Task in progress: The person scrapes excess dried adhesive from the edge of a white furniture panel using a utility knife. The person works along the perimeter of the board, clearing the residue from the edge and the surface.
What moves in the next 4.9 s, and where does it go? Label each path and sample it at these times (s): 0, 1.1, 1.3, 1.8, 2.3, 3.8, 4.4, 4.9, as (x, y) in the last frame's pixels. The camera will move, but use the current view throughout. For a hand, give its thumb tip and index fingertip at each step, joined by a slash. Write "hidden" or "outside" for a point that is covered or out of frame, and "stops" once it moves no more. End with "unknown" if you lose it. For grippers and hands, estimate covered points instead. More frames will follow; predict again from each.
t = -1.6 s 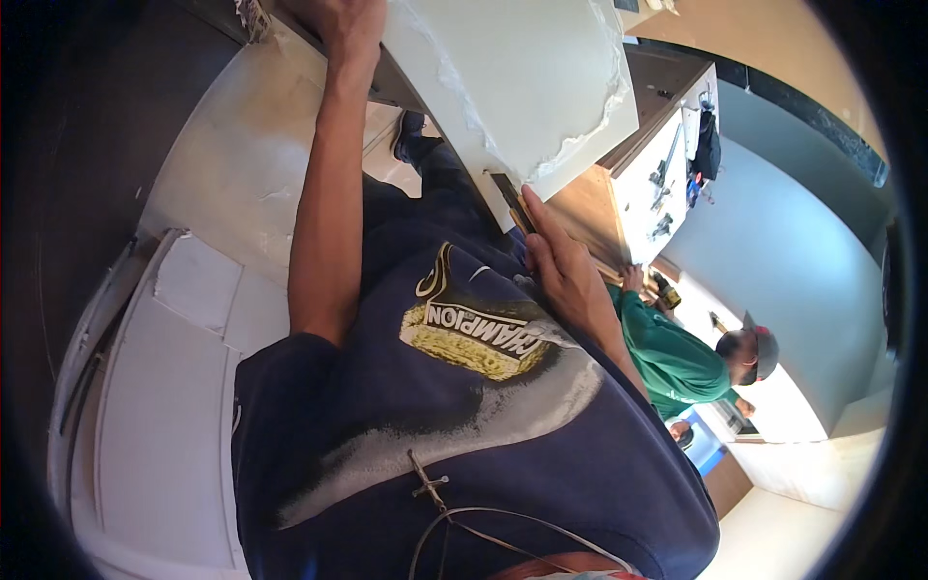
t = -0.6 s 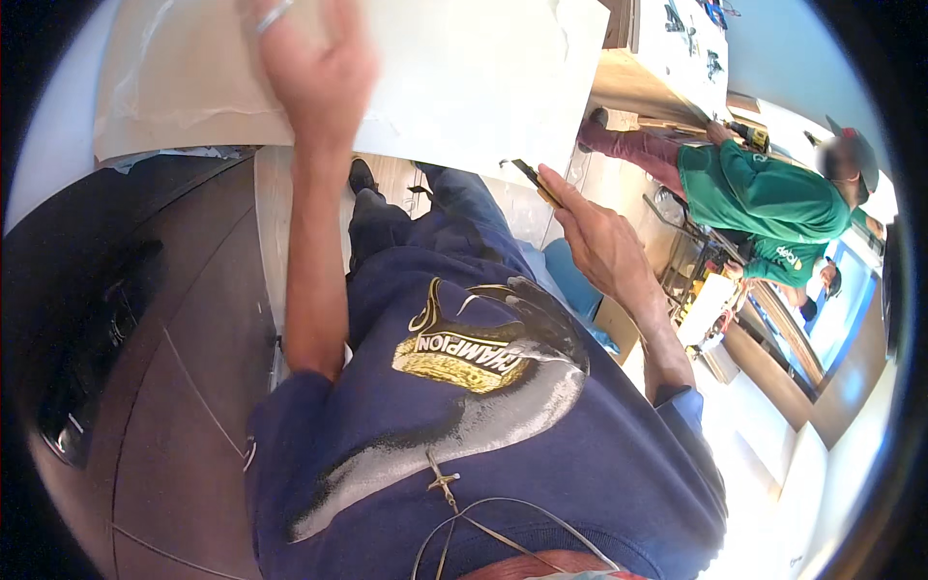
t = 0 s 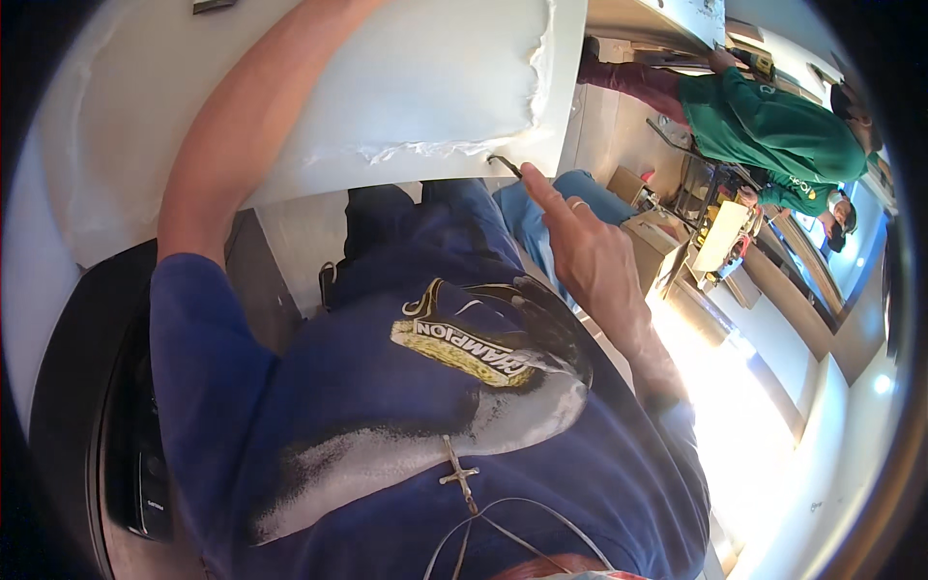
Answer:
yellow utility knife: (534, 186) (553, 224) (546, 218) (539, 237) (513, 266) (503, 296) (534, 303) (538, 309)
left hand: outside outside outside outside outside outside (545, 2)/outside outside
right hand: (555, 223)/(533, 170) (569, 251)/(550, 194) (571, 252)/(548, 201) (545, 264)/(554, 207) (511, 303)/(531, 256) (494, 324)/(521, 280) (539, 323)/(544, 277) (535, 342)/(549, 297)

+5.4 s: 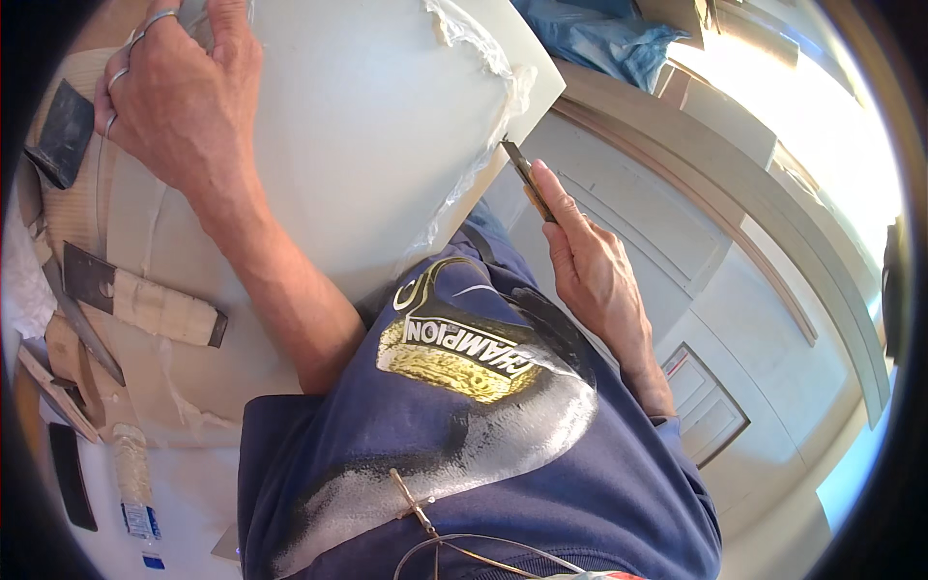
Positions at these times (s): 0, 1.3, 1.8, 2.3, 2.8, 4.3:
yellow utility knife: (538, 196) (545, 187) (549, 185) (539, 181) stops
left hand: outside/(171, 7) outside outside/(168, 6) outside/(170, 6) outside/(166, 16) outside/(158, 22)
right hand: (554, 229)/(547, 160) (570, 220)/(548, 154) stops

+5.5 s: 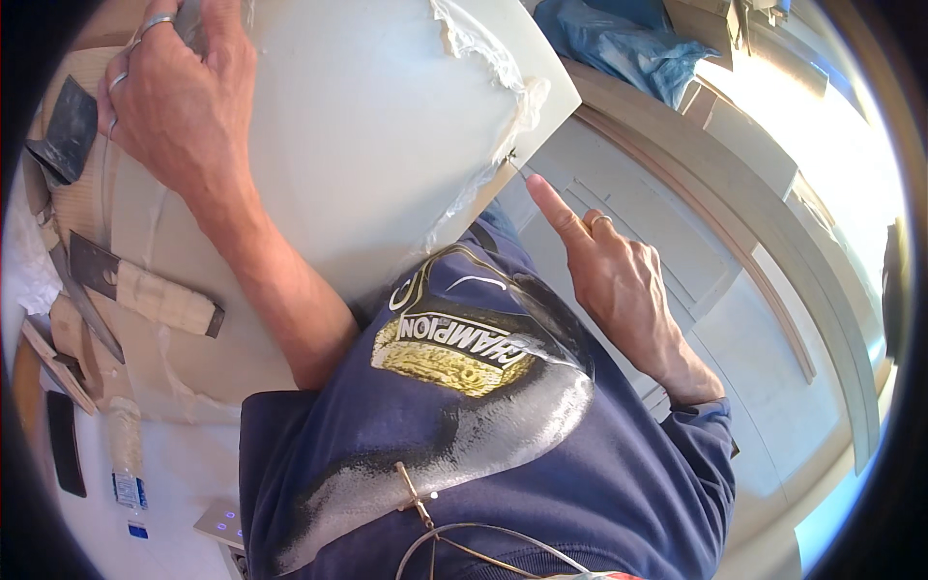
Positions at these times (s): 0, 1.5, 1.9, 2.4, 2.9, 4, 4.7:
yellow utility knife: (535, 186) (447, 149) (383, 138) (382, 143) (429, 123) (489, 181) (529, 167)
left hand: outside/(172, 15) (164, 5)/(143, 13) (119, 33)/(111, 36) (120, 28)/(110, 31) (145, 9)/(124, 15) outside outside
right hand: (577, 244)/(546, 177) (480, 191)/(457, 144) (413, 162)/(364, 127) (402, 167)/(357, 133) (445, 144)/(403, 96) (496, 228)/(477, 163) (533, 195)/(525, 134)

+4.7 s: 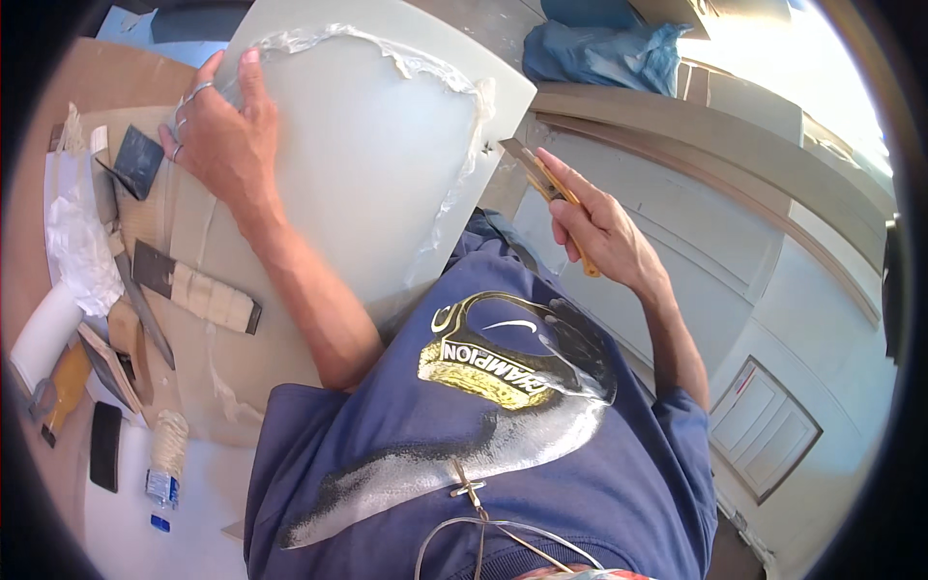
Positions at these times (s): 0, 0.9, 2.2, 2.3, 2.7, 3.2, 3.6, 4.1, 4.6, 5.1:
yellow utility knife: (548, 186) (559, 161) (516, 145) (512, 146) (511, 159) (443, 233) (481, 235) (517, 230) (532, 223) (525, 233)
left hand: (260, 56)/(224, 61) (257, 49)/(223, 56) (269, 181)/(262, 176) (267, 183)/(265, 176) (229, 160)/(228, 149) (177, 117)/(173, 105) (184, 97)/(171, 89) (232, 77)/(207, 72) (244, 75)/(212, 70) (245, 77)/(208, 84)
right hand: (557, 209)/(539, 157) (568, 164)/(528, 140) (518, 150)/(505, 114) (513, 149)/(502, 113) (514, 163)/(506, 129) (453, 240)/(432, 187) (487, 249)/(474, 196) (525, 243)/(517, 189) (544, 230)/(526, 183) (529, 247)/(518, 204)

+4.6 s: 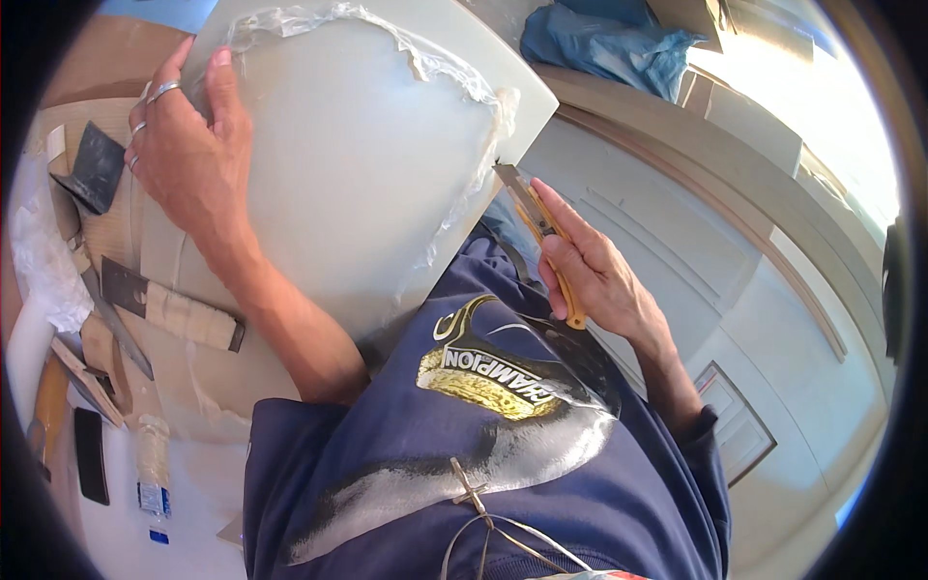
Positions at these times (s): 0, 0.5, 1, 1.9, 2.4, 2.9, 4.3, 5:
yellow utility knife: (542, 232) (534, 243) (536, 244) (562, 243) (547, 240) (546, 233) (571, 245) (548, 250)
left hand: (228, 56)/(192, 50) (228, 60)/(187, 67) (237, 54)/(193, 63) (249, 46)/(202, 55) (251, 49)/(201, 57) (254, 48)/(200, 57) (254, 39)/(205, 50) (267, 37)/(203, 50)
right hand: (555, 243)/(539, 187) (539, 261)/(529, 209) (547, 257)/(539, 200) (577, 256)/(558, 196) (560, 265)/(549, 202) (564, 254)/(549, 181) (583, 259)/(563, 206) (550, 267)/(549, 207)

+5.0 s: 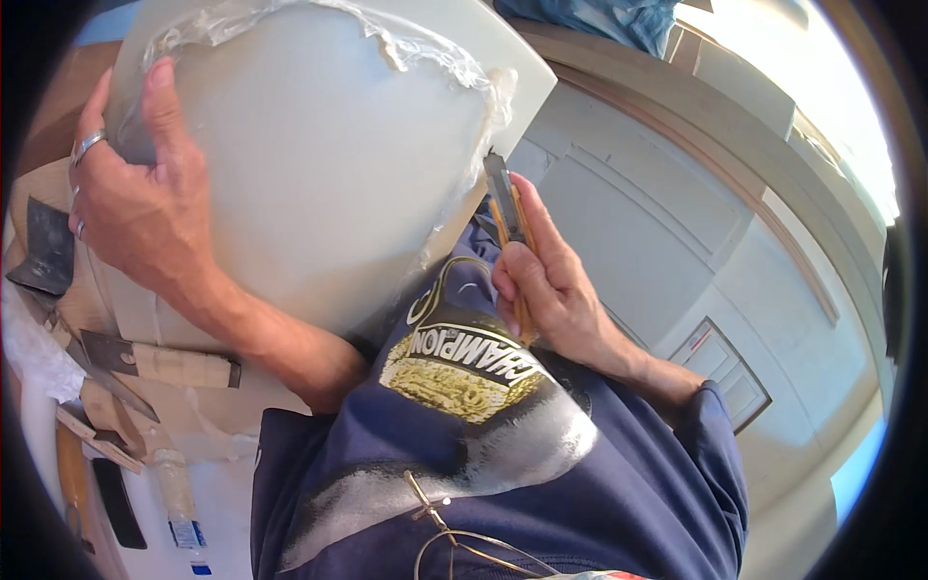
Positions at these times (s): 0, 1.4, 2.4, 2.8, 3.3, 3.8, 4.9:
yellow utility knife: (510, 232) (464, 95) (397, 31) (399, 22) (425, 25) outside (397, 60)
left hand: (177, 60)/(121, 85) (133, 88)/(109, 87) (364, 176)/(343, 149) (352, 160)/(345, 129) (361, 169)/(356, 147) (383, 159)/(372, 143) (233, 346)/(228, 353)
right hand: (512, 252)/(512, 183) (454, 128)/(456, 79) (394, 61)/(389, 2) (395, 53)/outside (426, 54)/(398, 6) outside (432, 43)/(371, 59)

